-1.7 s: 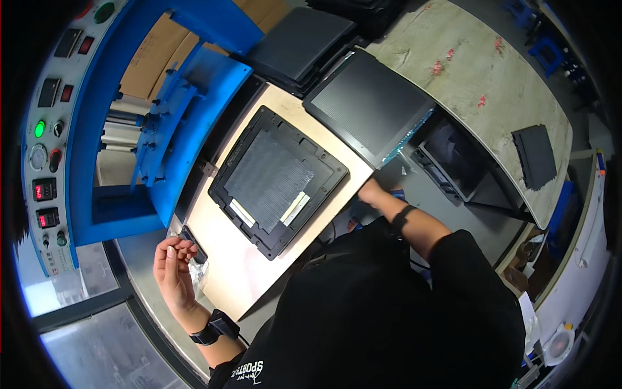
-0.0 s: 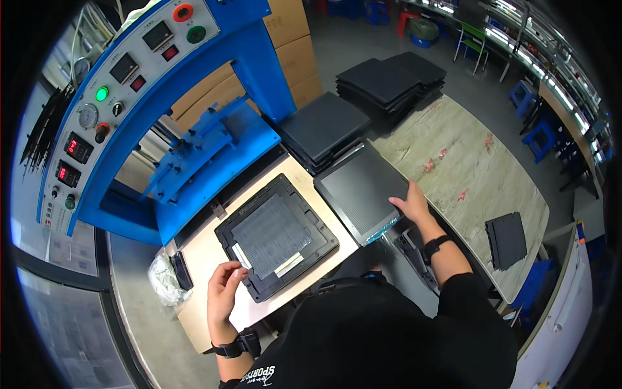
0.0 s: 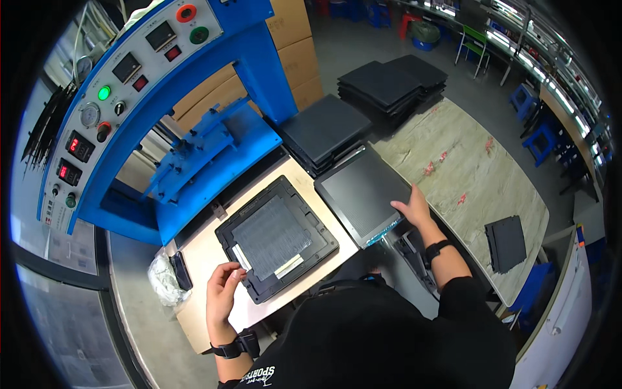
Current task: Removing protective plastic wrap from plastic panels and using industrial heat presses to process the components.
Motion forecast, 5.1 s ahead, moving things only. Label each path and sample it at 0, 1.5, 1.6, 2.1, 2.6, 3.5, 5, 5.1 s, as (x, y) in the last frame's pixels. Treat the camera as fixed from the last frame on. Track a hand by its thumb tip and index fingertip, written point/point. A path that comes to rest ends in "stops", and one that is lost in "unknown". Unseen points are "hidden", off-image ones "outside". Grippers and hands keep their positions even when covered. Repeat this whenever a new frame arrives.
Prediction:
black textured cover panel: (363, 194) (365, 188) (365, 189) (372, 179) (340, 155) (190, 222) (273, 237) (272, 238)
left hand: (238, 272)/(239, 266) (370, 211)/(362, 218) (369, 207)/(363, 213) (366, 193)/(366, 194) (316, 178)/(321, 168) (177, 264)/(173, 251) (289, 284)/(272, 255) (289, 279)/(270, 250)
right hand: (393, 202)/(412, 183) (394, 200)/(411, 182) (396, 199)/(411, 183) (402, 192)/(410, 182) (417, 139)/(413, 126) (306, 177)/(314, 129) (308, 268)/(290, 245) (306, 265)/(289, 242)

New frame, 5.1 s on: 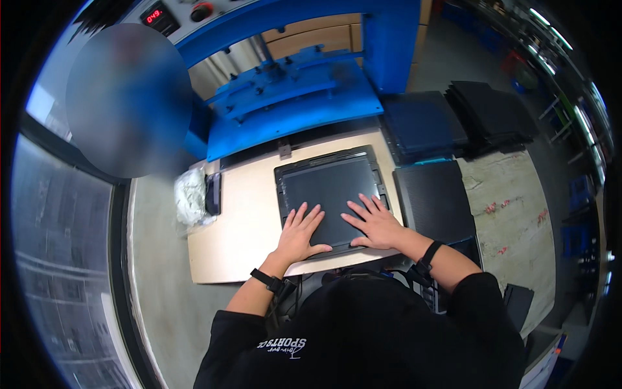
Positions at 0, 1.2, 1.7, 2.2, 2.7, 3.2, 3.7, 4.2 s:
black textured cover panel: (330, 202) (328, 205) (328, 205) (327, 207) (326, 198) (476, 190) (503, 249) (375, 121)
left hand: (329, 250)/(322, 214) (256, 237)/(253, 232) (301, 240)/(295, 232) (278, 238)/(276, 232) (252, 160)/(252, 155) (281, 118)/(280, 111) (266, 119)/(266, 112) (267, 214)/(264, 219)
right hand: (353, 243)/(345, 214) (399, 135)/(411, 114) (357, 193)/(353, 180) (322, 179)/(327, 164) (332, 175)/(328, 150) (512, 233)/(512, 246) (525, 295)/(520, 304) (432, 158)/(418, 136)

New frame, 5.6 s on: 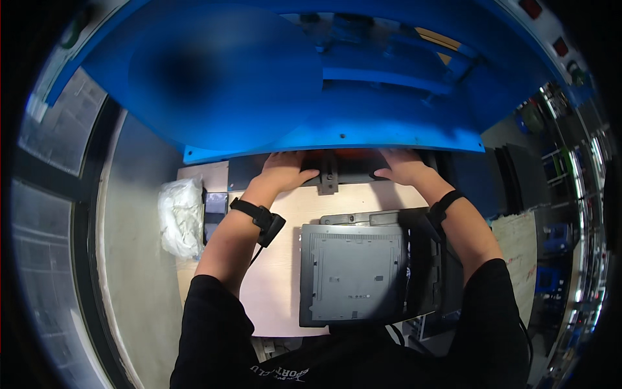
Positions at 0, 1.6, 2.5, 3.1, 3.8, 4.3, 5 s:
black panel with gray backing: (354, 274) (451, 320) outside (515, 384) (504, 376) (523, 363) (514, 379)
left hand: (316, 172)/(306, 144) (402, 297)/(409, 272) (512, 374)/(513, 375) outside/(542, 364) (517, 365)/(524, 362) (515, 367)/(524, 372) (526, 366)/(535, 359)
right hand: (377, 172)/(379, 140) (469, 332)/(490, 315) outside outside outside outside outside

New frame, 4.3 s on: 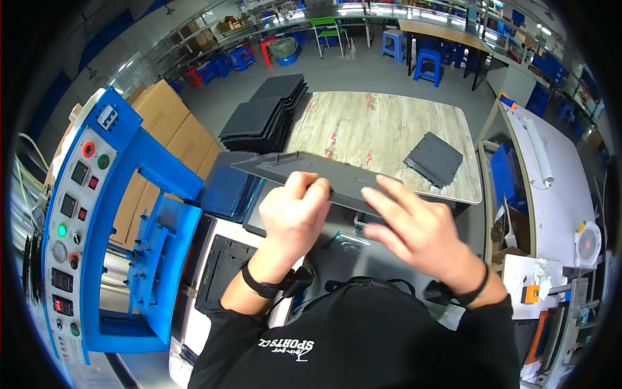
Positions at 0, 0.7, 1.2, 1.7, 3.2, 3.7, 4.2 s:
black panel with gray backing: (326, 179) (339, 193) (320, 189) (323, 195) (407, 156) (305, 124) (248, 145)
left hand: (318, 197)/(320, 184) (280, 199)/(274, 184) (306, 206)/(309, 185) (274, 203)/(270, 188) (302, 190)/(299, 180) (287, 154)/(291, 151) (256, 175)/(251, 169)
right hand: (382, 227)/(381, 187) (435, 219)/(434, 199) (390, 220)/(370, 193) (416, 214)/(406, 194) (441, 164)/(435, 171) (361, 141)/(345, 123) (301, 157)/(292, 165)

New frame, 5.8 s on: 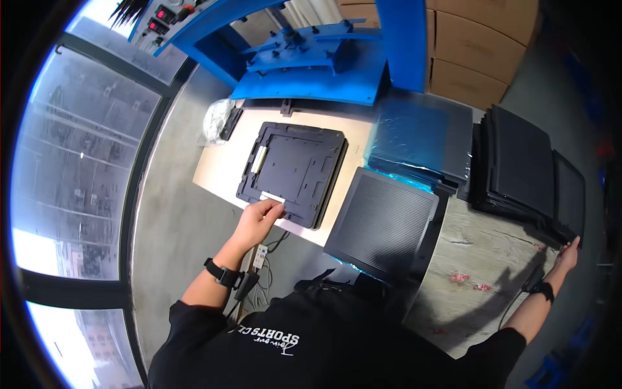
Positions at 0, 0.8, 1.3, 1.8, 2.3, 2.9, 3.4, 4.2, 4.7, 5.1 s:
blue adhesive film: hidden hidden (193, 334) (193, 334) (193, 334) (197, 336) (193, 337) (171, 379) outside outside
left hand: (281, 208)/(282, 210) (275, 186)/(281, 174) (294, 206)/(306, 203) (251, 350)/(258, 352) (226, 379)/(227, 381) (199, 351)/(203, 352) (214, 320)/(217, 323) (184, 382)/(184, 377) (196, 386)/(198, 383) outside
right hand: (578, 236)/(571, 241) (334, 238)/(340, 235) (289, 306)/(299, 313) (217, 345)/(212, 349) (211, 323)/(213, 325) (202, 327)/(207, 323) (190, 327)/(195, 326) (179, 372)/(178, 380) outside (210, 388)/(211, 384)

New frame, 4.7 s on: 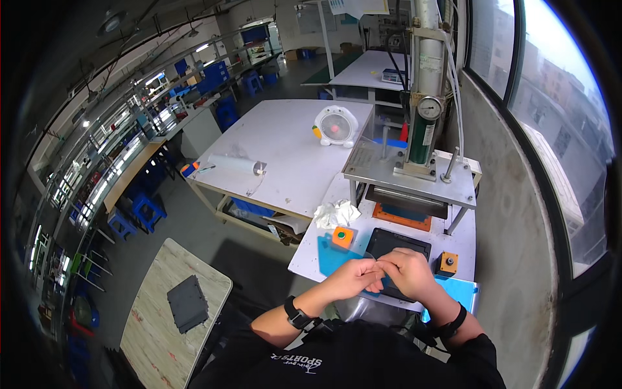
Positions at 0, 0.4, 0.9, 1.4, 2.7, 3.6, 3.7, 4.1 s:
blue adhesive film: (342, 261) (371, 250) (389, 256) (396, 263) stops
left hand: (381, 274)/(383, 278) (306, 250)/(307, 256) (267, 242)/(268, 237) (348, 287)/(349, 286) (362, 306)/(362, 308) (213, 311)/(204, 312) (207, 300)/(200, 302) (210, 300)/(206, 302)
right hand: (383, 266)/(384, 262) (397, 238)/(399, 246) (415, 259)/(414, 265) (417, 283)/(416, 287) (453, 344)/(453, 346) (383, 296)/(383, 294) (371, 303)/(371, 300) (340, 311)/(342, 306)

